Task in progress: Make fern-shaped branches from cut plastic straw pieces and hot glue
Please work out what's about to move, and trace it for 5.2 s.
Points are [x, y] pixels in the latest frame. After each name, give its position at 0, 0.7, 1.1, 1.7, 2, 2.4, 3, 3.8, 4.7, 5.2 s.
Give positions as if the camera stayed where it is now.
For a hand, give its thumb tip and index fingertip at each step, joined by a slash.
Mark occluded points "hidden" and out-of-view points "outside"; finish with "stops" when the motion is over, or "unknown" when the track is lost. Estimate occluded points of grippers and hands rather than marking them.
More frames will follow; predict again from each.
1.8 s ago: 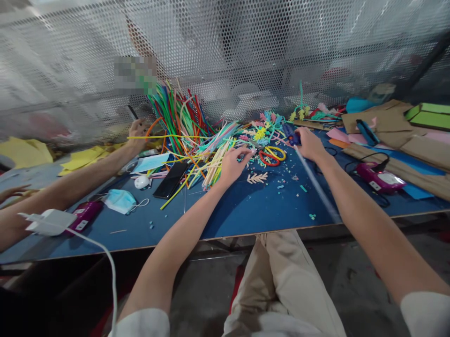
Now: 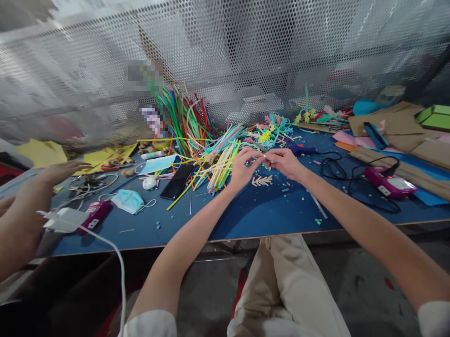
pale pink fern-shaped branch: [262, 182] [262, 182] [262, 182] [262, 182] [262, 182] [262, 182] [262, 182] [263, 181] [258, 157] [257, 152]
left hand: [265, 158]/[264, 158] [256, 165]/[254, 168] [250, 166]/[250, 170] [258, 175]/[250, 175] [258, 176]/[250, 177] [257, 174]/[250, 178] [257, 174]/[250, 177] [256, 184]/[252, 182] [250, 165]/[249, 167] [247, 160]/[248, 160]
right hand: [266, 157]/[264, 159] [281, 142]/[282, 144] [280, 144]/[280, 147] [279, 146]/[278, 148] [278, 146]/[278, 149] stops

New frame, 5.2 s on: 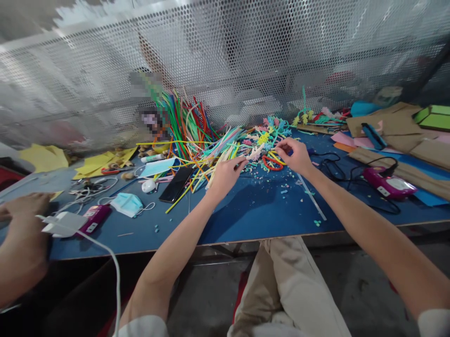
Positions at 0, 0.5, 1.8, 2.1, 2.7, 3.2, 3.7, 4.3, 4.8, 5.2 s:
pale pink fern-shaped branch: [255, 154] [267, 156] [258, 160] [258, 159] [259, 160] [260, 159] [260, 161] [259, 161] [259, 163] [261, 166]
left hand: [246, 162]/[247, 162] [253, 168]/[255, 166] [248, 167]/[249, 168] [248, 166]/[249, 167] [250, 167]/[250, 168] [251, 166]/[251, 170] [250, 166]/[250, 171] [248, 166]/[249, 171] [249, 168]/[249, 173] [248, 168]/[246, 167]
right hand: [274, 150]/[277, 151] [279, 145]/[283, 146] [276, 148]/[276, 150] [273, 151]/[275, 153] [268, 158]/[270, 160] [267, 158]/[267, 160] [269, 159]/[266, 162] [268, 161]/[264, 163] [266, 154]/[257, 150] [208, 159]/[202, 146]

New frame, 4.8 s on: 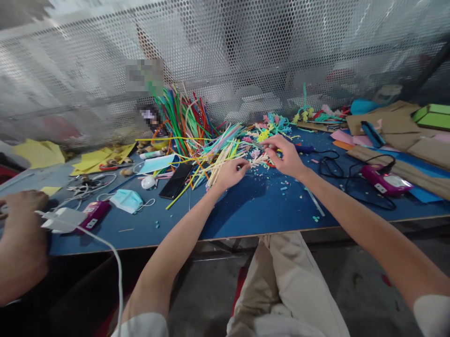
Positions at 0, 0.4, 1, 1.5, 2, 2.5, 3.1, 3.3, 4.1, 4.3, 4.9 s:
pale pink fern-shaped branch: [259, 160] [261, 163] [263, 168] [265, 174] [264, 174] [264, 174] [264, 174] [264, 174] [262, 169] [260, 165] [258, 153]
left hand: [250, 165]/[250, 170] [248, 165]/[246, 164] [252, 173]/[253, 177] [254, 177]/[255, 180] [245, 168]/[247, 168] [247, 171]/[248, 173] [248, 173]/[248, 175] [247, 173]/[247, 176] [251, 176]/[250, 177] [249, 171]/[248, 173] [245, 155]/[244, 157]
right hand: [266, 151]/[258, 147] [210, 155]/[203, 143] [278, 147]/[278, 149] [279, 157]/[281, 159] [274, 162]/[276, 163] [271, 163]/[269, 163] [274, 159]/[273, 161] [274, 160]/[273, 162] [273, 160]/[273, 163] [275, 154]/[275, 156] [271, 157]/[268, 152]

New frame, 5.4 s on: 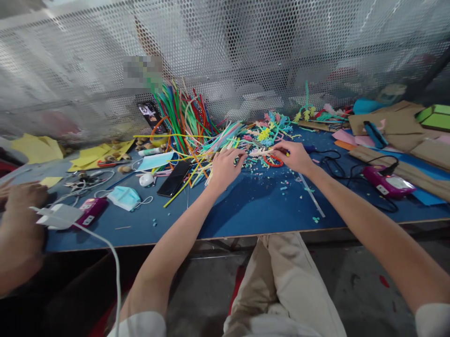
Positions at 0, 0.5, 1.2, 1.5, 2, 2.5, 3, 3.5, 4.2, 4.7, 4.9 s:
pale pink fern-shaped branch: [259, 153] [259, 156] [259, 154] [259, 153] [258, 153] [258, 152] [257, 152] [260, 153] [258, 153] [260, 166] [264, 175]
left hand: [246, 156]/[246, 156] [249, 159]/[249, 159] [248, 159]/[247, 159] [248, 159]/[247, 158] [248, 158]/[246, 157] [248, 158]/[246, 158] [248, 158]/[247, 158] [248, 159]/[248, 159] [248, 159]/[248, 158] [248, 167]/[249, 173] [252, 175]/[253, 181]
right hand: [271, 152]/[271, 154] [270, 154]/[269, 156] [274, 151]/[272, 141] [273, 154]/[272, 143] [270, 155]/[273, 155] [269, 155]/[269, 146] [269, 153]/[273, 136] [265, 155]/[270, 136] [266, 153]/[271, 146] [278, 146]/[280, 141] [277, 148]/[280, 141]

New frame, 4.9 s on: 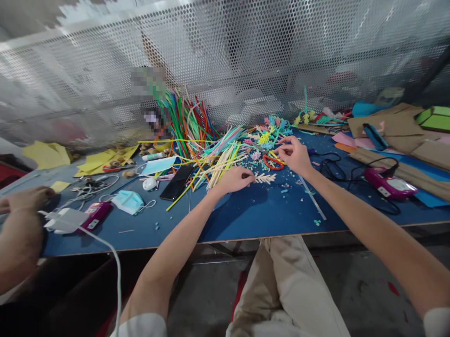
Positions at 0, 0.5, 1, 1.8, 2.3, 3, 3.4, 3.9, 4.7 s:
left hand: [253, 178]/[254, 185] [251, 170]/[252, 168] [252, 164]/[253, 161] [250, 166]/[250, 166] [246, 159]/[247, 160] [251, 164]/[251, 166] [251, 164]/[250, 166] [241, 163]/[243, 164] [243, 170]/[246, 170]
right hand: [276, 151]/[280, 145] [270, 158]/[267, 146] [275, 160]/[257, 144] [285, 152]/[254, 144] [288, 150]/[260, 140] [277, 165]/[258, 145] [276, 168]/[258, 145] [274, 163]/[267, 153] [274, 165]/[267, 160]

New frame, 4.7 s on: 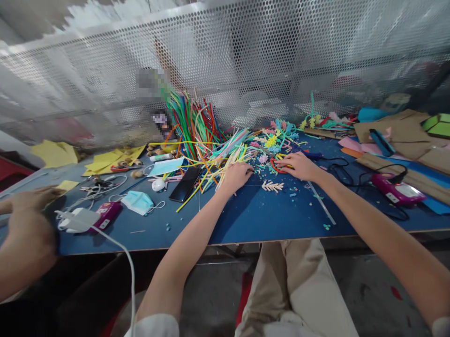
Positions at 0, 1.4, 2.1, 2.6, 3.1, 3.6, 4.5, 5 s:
pale pink fern-shaped branch: [273, 186] [273, 186] [273, 186] [270, 187] [270, 173] [268, 166] stops
left hand: [251, 172]/[253, 172] [247, 173]/[249, 173] [261, 174]/[259, 177] [261, 189]/[258, 184] [257, 174]/[258, 176] stops
right hand: [281, 168]/[274, 163] [279, 172]/[271, 168] [286, 165]/[282, 164] [279, 170]/[282, 171] [281, 160]/[277, 157] [281, 163]/[279, 165] [275, 167]/[274, 168] [277, 166]/[274, 166]

